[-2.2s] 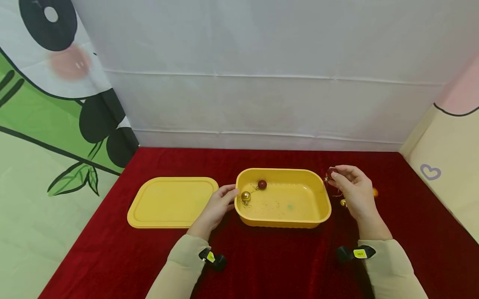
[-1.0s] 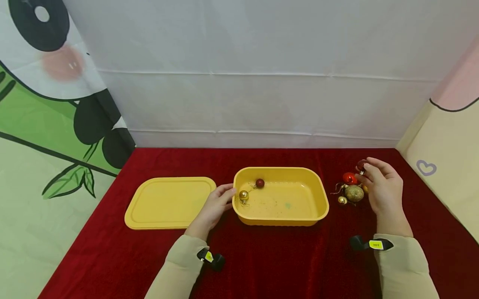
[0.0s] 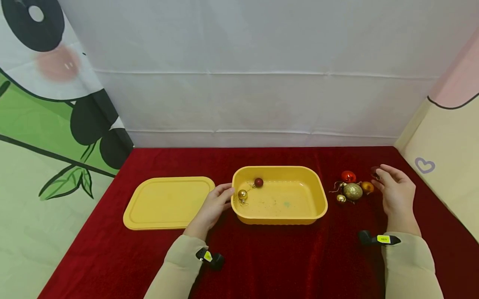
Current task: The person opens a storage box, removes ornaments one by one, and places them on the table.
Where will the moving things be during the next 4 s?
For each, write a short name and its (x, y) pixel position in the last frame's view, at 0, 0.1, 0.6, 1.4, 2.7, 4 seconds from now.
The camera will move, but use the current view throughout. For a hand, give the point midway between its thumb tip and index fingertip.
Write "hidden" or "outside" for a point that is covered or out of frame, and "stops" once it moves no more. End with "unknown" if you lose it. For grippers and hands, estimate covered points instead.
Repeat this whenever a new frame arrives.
dark red ball ornament: (375, 172) (375, 173) (371, 177) (362, 181) (354, 183) (354, 183)
right hand: (369, 166) (369, 167) (361, 173) (353, 177) (351, 168) (324, 169)

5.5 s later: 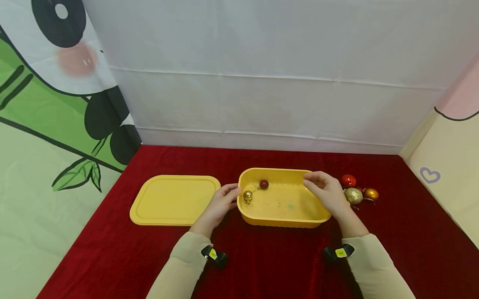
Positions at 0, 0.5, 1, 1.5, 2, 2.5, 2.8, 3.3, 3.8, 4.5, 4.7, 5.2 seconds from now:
right hand: (296, 179) (285, 181) (275, 182) (264, 181) (251, 183) (246, 187) (244, 190) (242, 194) (240, 201) (239, 200) (240, 198) (244, 192)

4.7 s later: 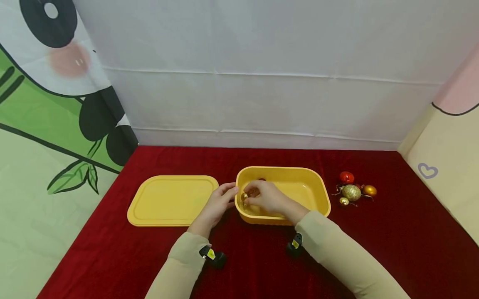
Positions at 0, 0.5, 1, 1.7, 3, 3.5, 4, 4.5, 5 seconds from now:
small shiny gold ball ornament: (245, 197) (249, 191) (258, 189) (279, 182) (339, 180) (358, 190) (364, 197) (364, 200) (359, 203)
right hand: (238, 197) (242, 191) (251, 189) (274, 182) (331, 181) (351, 190) (356, 195) (355, 200) (353, 194)

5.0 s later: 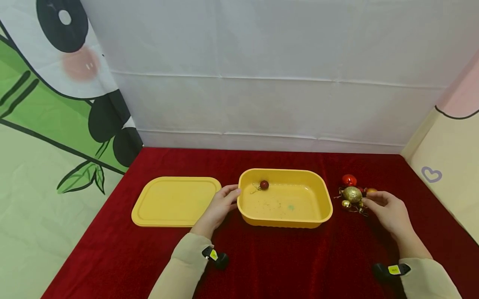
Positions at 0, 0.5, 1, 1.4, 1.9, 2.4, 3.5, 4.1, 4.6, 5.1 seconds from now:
small dark red ball ornament: (264, 184) (264, 184) (264, 184) (264, 184) (264, 184) (264, 184) (264, 188) (264, 194) (274, 189) (290, 187)
right hand: (356, 197) (341, 188) (317, 186) (306, 182) (285, 179) (270, 178) (255, 190) (257, 194) (266, 190) (282, 186)

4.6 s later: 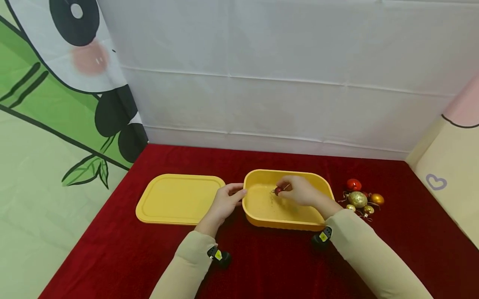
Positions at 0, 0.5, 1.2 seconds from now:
small dark red ball ornament: (278, 190) (295, 189) hidden
right hand: (271, 191) (288, 188) unknown

